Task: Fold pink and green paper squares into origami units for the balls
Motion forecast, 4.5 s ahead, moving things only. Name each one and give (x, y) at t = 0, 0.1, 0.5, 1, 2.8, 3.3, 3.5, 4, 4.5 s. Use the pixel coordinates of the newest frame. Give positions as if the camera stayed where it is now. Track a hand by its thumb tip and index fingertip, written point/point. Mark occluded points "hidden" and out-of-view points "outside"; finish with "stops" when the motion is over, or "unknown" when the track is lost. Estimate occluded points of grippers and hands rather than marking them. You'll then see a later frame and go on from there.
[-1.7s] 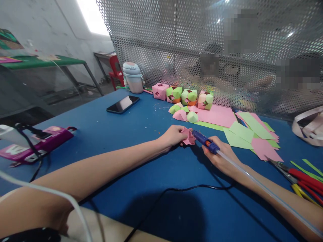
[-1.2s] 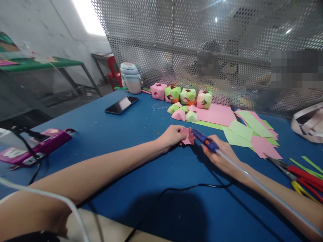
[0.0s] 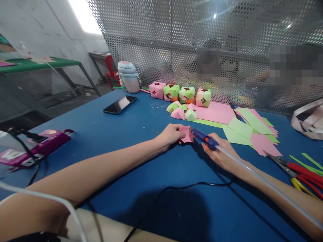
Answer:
pink folded paper unit: (187, 134) (187, 134) (187, 135) (187, 135) (187, 135) (191, 147) (193, 148) (188, 144) (186, 143)
blue hot glue gun: (205, 140) (208, 139) (205, 138) (205, 138) (213, 129) (214, 131) (215, 131) (218, 134) (209, 146)
left hand: (186, 136)/(188, 135) (186, 136)/(187, 135) (186, 136)/(188, 135) (186, 136)/(189, 136) (189, 136)/(190, 133) (195, 150)/(195, 148) (196, 154)/(197, 149) (188, 147)/(190, 144) (187, 147)/(189, 143)
right hand: (205, 145)/(206, 143) (206, 144)/(208, 142) (204, 143)/(206, 141) (203, 143)/(206, 142) (210, 133)/(209, 131) (219, 141)/(223, 139) (222, 141)/(227, 140) (213, 139)/(209, 137) (206, 153)/(206, 148)

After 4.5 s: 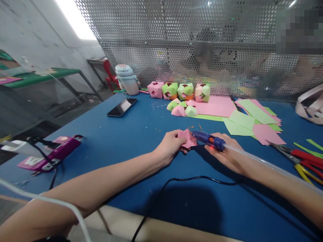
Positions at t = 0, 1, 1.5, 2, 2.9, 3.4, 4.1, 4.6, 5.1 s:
pink folded paper unit: (188, 139) (189, 140) (189, 140) (189, 140) (188, 138) (195, 148) (201, 157) (201, 158) (203, 160)
blue hot glue gun: (210, 140) (211, 142) (209, 141) (210, 141) (215, 128) stops
left hand: (189, 142)/(190, 139) (190, 142)/(192, 140) (190, 142)/(192, 140) (191, 143)/(192, 140) (191, 140)/(191, 138) (199, 148)/(198, 145) (199, 146)/(199, 148) (199, 148)/(200, 150) (201, 149)/(202, 151)
right hand: (207, 147)/(207, 142) (211, 147)/(212, 144) (211, 146)/(212, 143) (213, 146)/(213, 143) (213, 132)/(213, 131) (209, 148)/(211, 149) (205, 150)/(205, 150) (206, 150)/(204, 153) (206, 150)/(208, 146)

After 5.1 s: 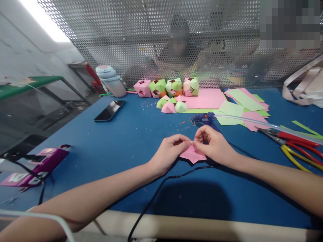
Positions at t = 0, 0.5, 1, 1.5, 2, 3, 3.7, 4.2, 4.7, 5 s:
pink folded paper unit: (193, 153) (192, 155) (192, 157) (192, 147) (193, 148) (192, 152) (180, 134) (181, 136) stops
blue hot glue gun: (205, 119) (205, 119) (205, 119) (205, 119) (205, 119) (205, 119) (205, 119) (205, 120) (200, 130) (199, 132)
left hand: (190, 143)/(192, 145) (192, 143)/(191, 146) (191, 150)/(190, 149) (186, 144)/(185, 144) (191, 142)/(191, 146) (192, 142)/(193, 144) (177, 128)/(179, 130) (179, 129)/(180, 131) stops
right hand: (195, 143)/(197, 138) (195, 144)/(196, 141) (195, 147)/(192, 148) (201, 135)/(195, 132) (197, 139)/(192, 140) (193, 141)/(192, 141) (214, 140)/(227, 145) (205, 126)/(205, 123) (199, 136)/(201, 134) (200, 137)/(203, 136)

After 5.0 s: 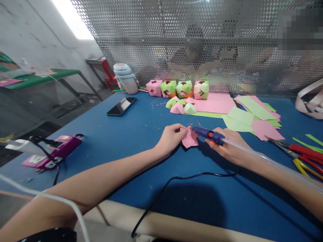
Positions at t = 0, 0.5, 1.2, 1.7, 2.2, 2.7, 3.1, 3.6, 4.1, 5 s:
blue hot glue gun: (209, 135) (208, 136) (210, 135) (210, 136) (210, 135) (209, 135) (209, 136) (210, 134) (211, 134) (215, 124)
right hand: (208, 141)/(211, 140) (209, 141)/(213, 141) (209, 140)/(213, 140) (209, 141)/(214, 141) (209, 141)/(214, 141) (209, 141)/(214, 141) (208, 141)/(213, 141) (210, 140)/(214, 140) (209, 140)/(214, 140) (215, 130)/(223, 134)

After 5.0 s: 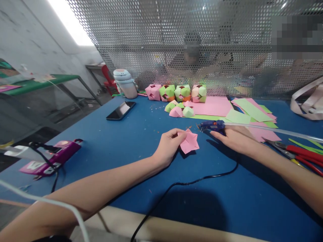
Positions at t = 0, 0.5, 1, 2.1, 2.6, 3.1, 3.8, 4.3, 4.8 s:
pink folded paper unit: (189, 141) (197, 154) (199, 156) (201, 159) (199, 154) (198, 148) (199, 154) (202, 148) (203, 154)
left hand: (187, 134)/(188, 136) (196, 144)/(197, 146) (196, 145)/(196, 147) (199, 149)/(200, 151) (194, 151)/(193, 150) (196, 146)/(194, 148) (199, 148)/(198, 147) (202, 150)/(197, 143) (197, 149)/(196, 154)
right hand: (214, 133)/(222, 136) (201, 147)/(202, 146) (205, 148)/(202, 148) (203, 149)/(205, 147) (204, 149)/(200, 145) (204, 147)/(202, 140) (203, 148)/(201, 147) (206, 143)/(204, 143) (201, 151)/(199, 146)

